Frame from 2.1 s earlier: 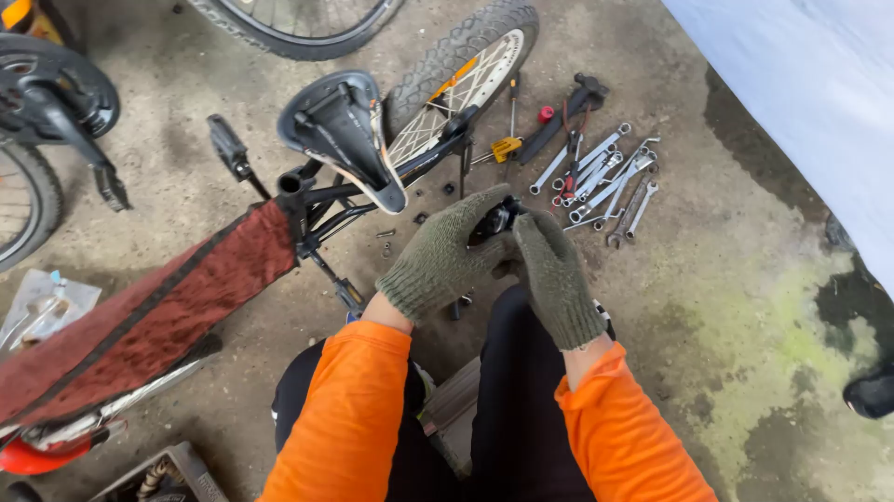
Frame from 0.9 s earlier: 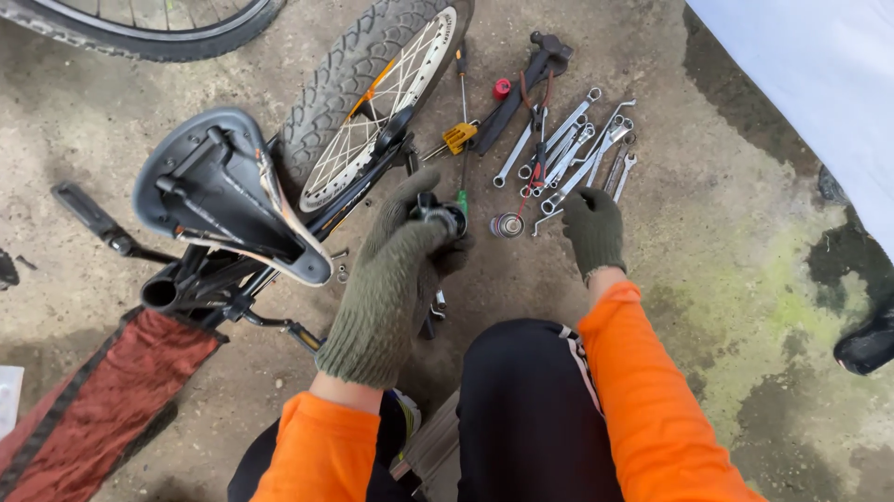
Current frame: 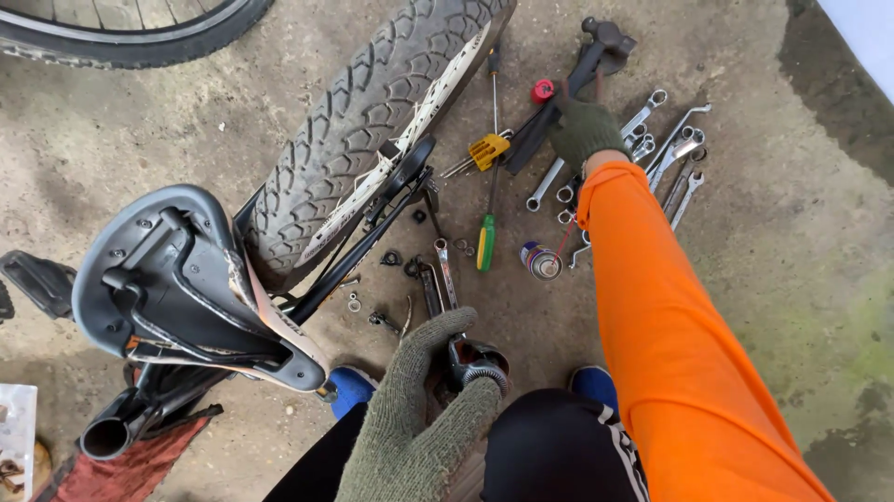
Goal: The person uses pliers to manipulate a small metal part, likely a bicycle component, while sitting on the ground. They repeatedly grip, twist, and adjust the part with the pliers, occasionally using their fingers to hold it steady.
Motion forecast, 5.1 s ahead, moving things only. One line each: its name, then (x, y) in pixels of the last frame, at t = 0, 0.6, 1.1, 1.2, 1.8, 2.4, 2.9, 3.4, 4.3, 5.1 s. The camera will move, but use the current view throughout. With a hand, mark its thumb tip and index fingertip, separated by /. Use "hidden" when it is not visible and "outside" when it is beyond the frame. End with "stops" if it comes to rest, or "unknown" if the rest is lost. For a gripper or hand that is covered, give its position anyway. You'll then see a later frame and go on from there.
small black metal seat clamp: (478, 365) (507, 356) (502, 379) (498, 411) outside outside outside outside outside outside
orange-handled pliers: (576, 98) (568, 107) (692, 322) (681, 439) outside outside outside outside outside outside
left hand: (492, 359)/(478, 305) (520, 372)/(510, 305) (487, 389)/(498, 334) (473, 418)/(493, 376) outside outside outside outside outside outside
right hand: (555, 124)/(562, 82) (566, 116)/(565, 98) (709, 296)/(726, 316) (697, 407)/(697, 408) outside outside/(611, 485) outside outside outside outside

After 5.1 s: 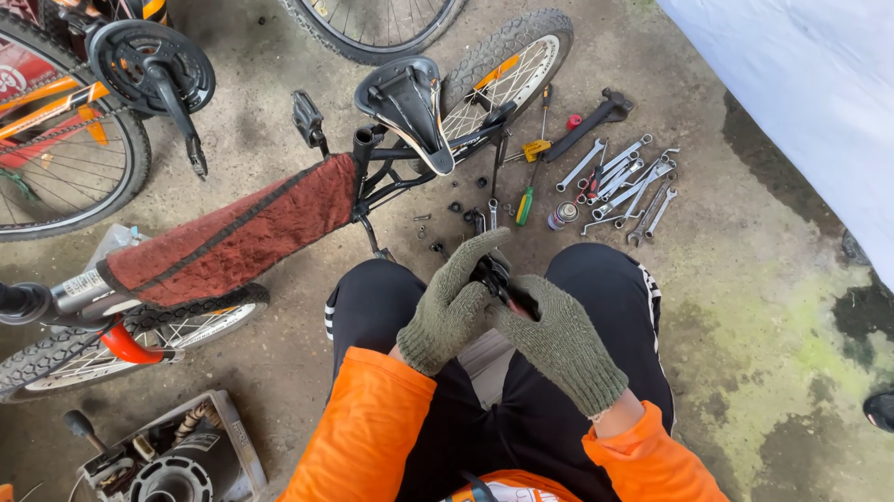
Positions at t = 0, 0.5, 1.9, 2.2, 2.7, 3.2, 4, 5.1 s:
small black metal seat clamp: (489, 272) (493, 275) (481, 276) (483, 275) (495, 278) (495, 286) (491, 287) (430, 283)
orange-handled pliers: (513, 300) (512, 302) (515, 313) (514, 314) (515, 314) (509, 312) (503, 314) (447, 296)
left hand: (489, 273)/(504, 230) (490, 280)/(508, 237) (478, 280)/(505, 251) (480, 279)/(506, 249) (488, 265)/(500, 263) (486, 263)/(498, 268) (483, 260)/(500, 260) (443, 300)/(439, 258)
right hand: (486, 309)/(498, 292) (493, 304)/(503, 294) (511, 328)/(521, 332) (506, 327)/(520, 339) (498, 325)/(511, 313) (479, 326)/(491, 291) (465, 350)/(482, 285) (432, 312)/(438, 265)

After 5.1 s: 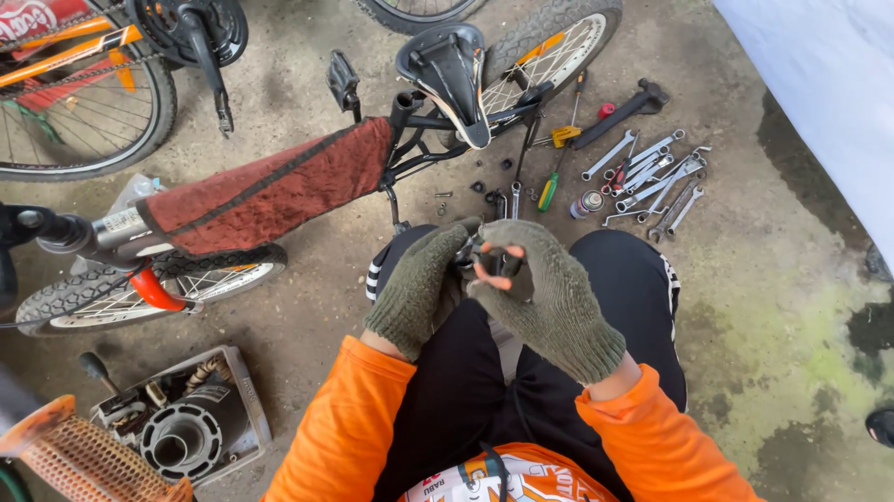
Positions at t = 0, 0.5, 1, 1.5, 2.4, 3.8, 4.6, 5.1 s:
small black metal seat clamp: (467, 252) (451, 272) (437, 276) (436, 273) (448, 264) hidden (502, 313) (544, 273)
orange-handled pliers: (492, 264) (467, 241) (451, 245) (445, 241) (463, 235) (475, 260) (498, 282) (553, 231)
left hand: (477, 271)/(478, 228) (479, 284)/(465, 222) (450, 293)/(451, 252) (440, 293)/(450, 256) (450, 283)/(465, 251) (465, 189)/(476, 158) (495, 218)/(501, 220) (563, 132)/(573, 134)
right hand: (474, 279)/(487, 232) (473, 249)/(466, 220) (448, 246)/(423, 220) (434, 239)/(415, 232) (456, 221)/(446, 234) (458, 267)/(456, 263) (490, 257)/(487, 244) (579, 175)/(565, 171)

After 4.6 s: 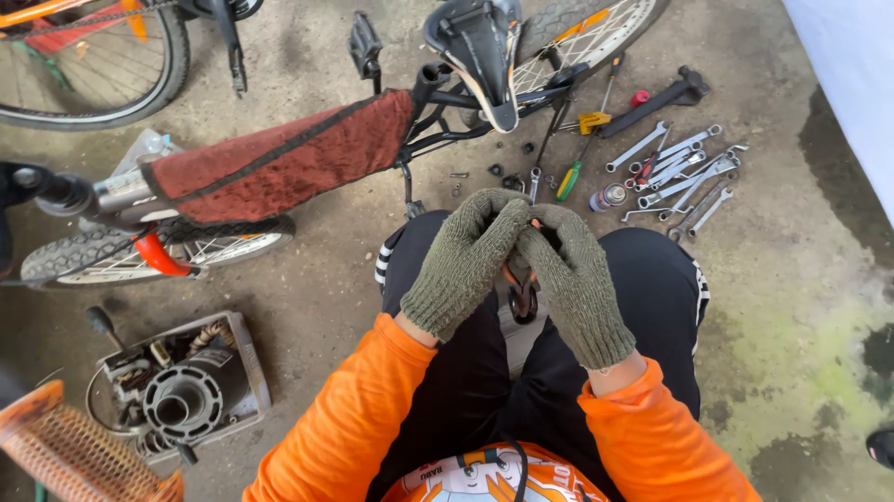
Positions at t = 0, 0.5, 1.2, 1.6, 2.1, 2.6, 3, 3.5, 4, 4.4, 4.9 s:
small black metal seat clamp: (522, 305) (569, 266) (628, 197) (627, 193) (631, 207) (636, 203) (641, 200) (646, 196) (647, 188) (664, 195) (668, 166)
orange-handled pliers: (521, 272) (583, 222) (629, 162) (623, 177) (622, 186) (638, 197) (645, 199) (643, 183) (652, 172) (668, 180) (691, 128)
left hand: (526, 205)/(532, 207) (608, 115)/(617, 118) (654, 69)/(668, 72) (643, 85)/(653, 115) (620, 91)/(643, 125) (674, 142)/(641, 154) (672, 134)/(651, 184) (654, 114)/(630, 146) (679, 101)/(660, 129) (649, 87)/(635, 143) (674, 149)/(668, 100)
right hand: (514, 245)/(512, 230) (617, 164)/(602, 158) (652, 98)/(644, 124) (638, 129)/(653, 150) (649, 148)/(672, 175) (652, 154)/(650, 171) (666, 189)/(681, 220) (667, 141)/(677, 173) (683, 102)/(680, 139) (724, 112)/(724, 148) (770, 73)/(753, 115)

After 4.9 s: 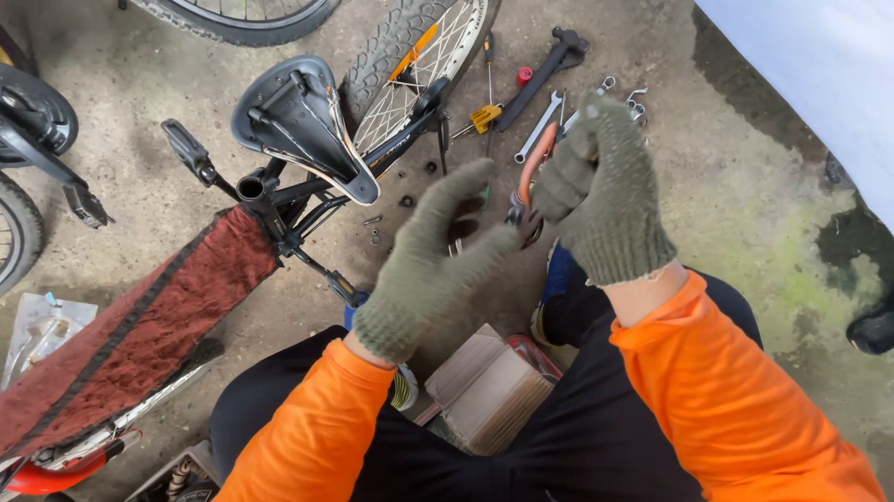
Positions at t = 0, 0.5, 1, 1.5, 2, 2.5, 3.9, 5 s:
orange-handled pliers: (532, 181) (530, 177) (538, 175) (548, 173) (545, 176) (555, 188) (544, 194) (556, 197)
left hand: (510, 234)/(491, 168) (521, 244)/(516, 191) (519, 246)/(521, 200) (521, 248)/(528, 190) (521, 252)/(523, 191) (522, 248)/(525, 192) stops
right hand: (590, 102)/(590, 152) (550, 121)/(524, 107) (545, 112)/(552, 171) (573, 91)/(554, 167) (566, 106)/(593, 149) (574, 115)/(563, 147) (562, 117)/(544, 177) (597, 116)/(576, 151)

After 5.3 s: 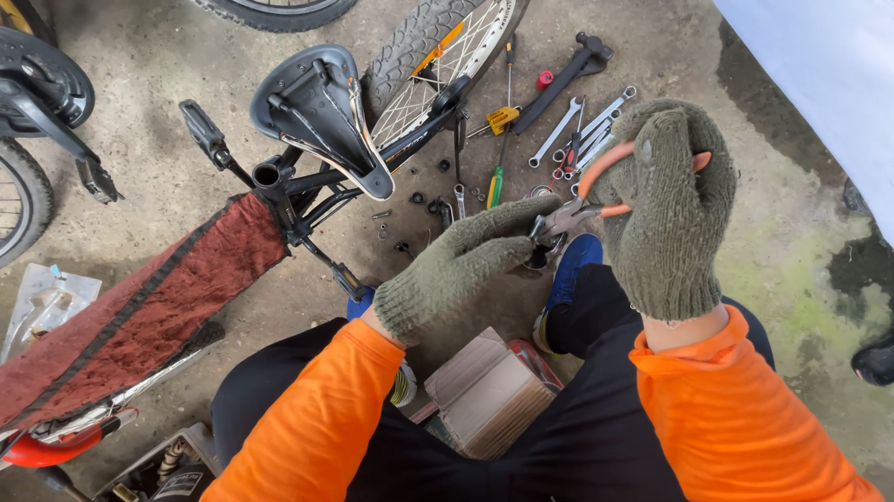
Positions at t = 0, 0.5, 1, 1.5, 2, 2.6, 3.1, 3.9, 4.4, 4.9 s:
small black metal seat clamp: (543, 240) (546, 239) (551, 243) (550, 237) (539, 223) (532, 223) (533, 226) (509, 239) (359, 412) hidden
orange-handled pliers: (594, 199) (593, 212) (606, 202) (658, 176) (604, 214) (583, 206) (586, 206) (548, 234) (374, 431) (375, 397)
left hand: (526, 243)/(554, 201) (537, 240)/(553, 212) (541, 244)/(558, 203) (539, 234)/(552, 208) (553, 241)/(552, 199) (539, 235)/(544, 196) (536, 241)/(547, 197) (524, 255)/(526, 215) (366, 429)/(365, 382) (315, 424)/(319, 369)
right hand: (665, 111)/(636, 167) (634, 155)/(604, 171) (663, 108)/(640, 198) (759, 82)/(708, 97) (684, 154)/(656, 226) (647, 163)/(612, 169) (663, 133)/(623, 154) (605, 198)/(568, 201) (410, 398)/(399, 388) (389, 377)/(377, 357)

